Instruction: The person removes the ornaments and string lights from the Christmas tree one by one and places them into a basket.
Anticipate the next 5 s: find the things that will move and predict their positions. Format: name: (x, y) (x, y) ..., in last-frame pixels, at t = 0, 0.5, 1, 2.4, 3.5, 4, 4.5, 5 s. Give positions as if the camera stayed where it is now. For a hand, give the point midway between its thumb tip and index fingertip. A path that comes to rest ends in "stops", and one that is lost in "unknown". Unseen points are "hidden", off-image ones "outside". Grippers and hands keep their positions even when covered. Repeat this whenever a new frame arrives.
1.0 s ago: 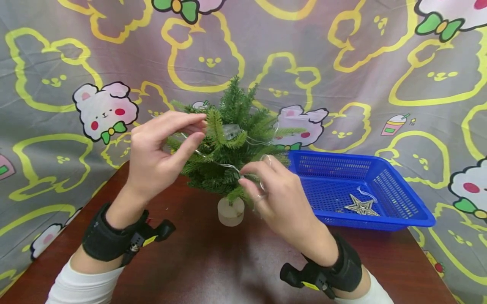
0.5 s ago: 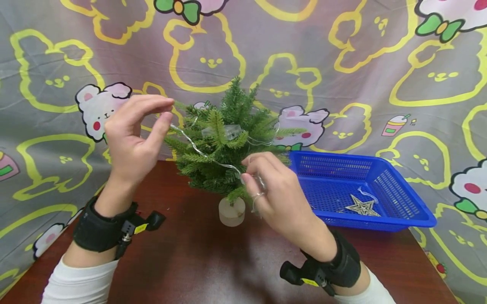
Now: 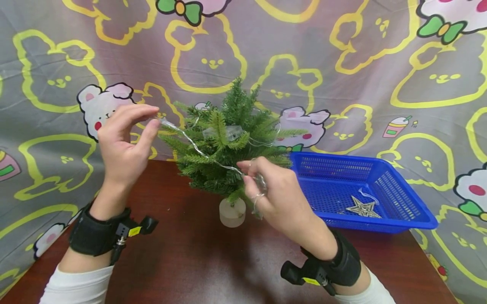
left hand: (156, 114) (153, 121) (163, 132) (158, 144) (160, 166) (164, 177) (164, 179) (150, 141)
right hand: (247, 179) (246, 176) (245, 174) (246, 167) (258, 172) (265, 178) (267, 178) (257, 168)

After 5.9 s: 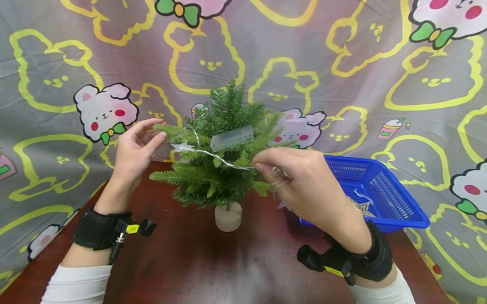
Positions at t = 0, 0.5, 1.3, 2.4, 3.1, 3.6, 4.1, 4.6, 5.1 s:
star string lights with battery box: (239, 167) (239, 172) (245, 165) (240, 154) (241, 155) (241, 162) (242, 160) (244, 149) (247, 152)
left hand: (164, 126) (163, 132) (156, 142) (153, 161) (154, 168) (156, 174) (159, 180) (165, 190) (173, 198)
right hand: (255, 167) (259, 177) (264, 181) (259, 157) (261, 152) (248, 162) (255, 167) (268, 147) (274, 154)

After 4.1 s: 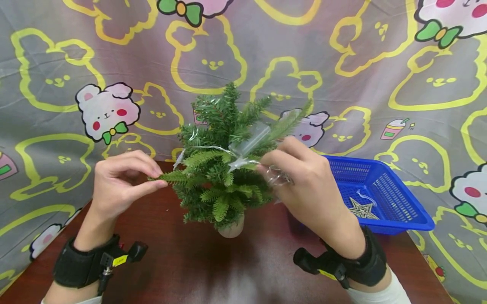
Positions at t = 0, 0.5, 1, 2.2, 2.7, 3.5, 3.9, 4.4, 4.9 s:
star string lights with battery box: (244, 161) (247, 151) (250, 153) (251, 157) (250, 160) (250, 158) (251, 157) stops
left hand: (161, 181) (167, 191) (175, 199) (166, 144) (179, 151) (180, 160) (179, 165) (177, 171) (176, 178)
right hand: (258, 168) (271, 148) (278, 156) (268, 159) (269, 162) (269, 161) (264, 158) (270, 150) (278, 149)

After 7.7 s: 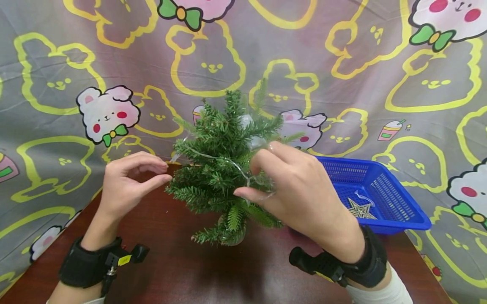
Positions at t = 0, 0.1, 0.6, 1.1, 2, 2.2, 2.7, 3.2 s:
star string lights with battery box: (248, 178) (248, 178) (248, 178) (248, 174) (249, 161) (249, 157) stops
left hand: (167, 172) (167, 171) (175, 173) (177, 179) (180, 188) (181, 189) (184, 195) (188, 200)
right hand: (246, 186) (246, 185) (249, 188) (255, 186) (268, 170) (267, 166) (268, 158) (271, 154)

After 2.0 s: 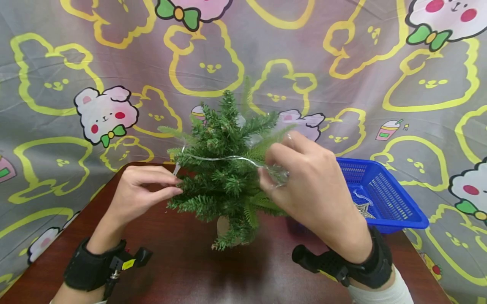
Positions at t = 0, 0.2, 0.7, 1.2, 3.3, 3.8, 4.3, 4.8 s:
left hand: (179, 188) (179, 189) (183, 195) (186, 200) (153, 143) (154, 145) (152, 149) (151, 156)
right hand: (266, 169) (266, 166) (266, 157) (269, 153) unknown

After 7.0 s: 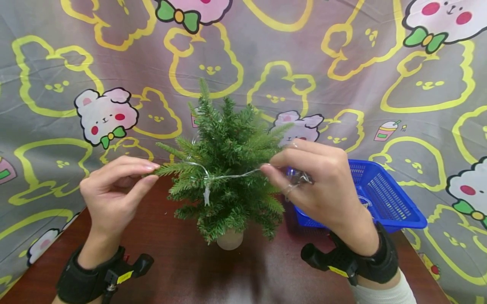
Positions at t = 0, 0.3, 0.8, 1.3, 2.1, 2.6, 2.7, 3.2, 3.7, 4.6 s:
star string lights with battery box: (247, 174) (246, 171) (245, 174) (243, 174) (238, 174) (241, 178) (241, 179) (239, 180) (242, 178) (244, 179)
left hand: (153, 172) (153, 172) (152, 169) (149, 165) (166, 136) (168, 142) (167, 143) (162, 150) (158, 156) (158, 159)
right hand: (265, 170) (259, 158) (267, 164) unknown

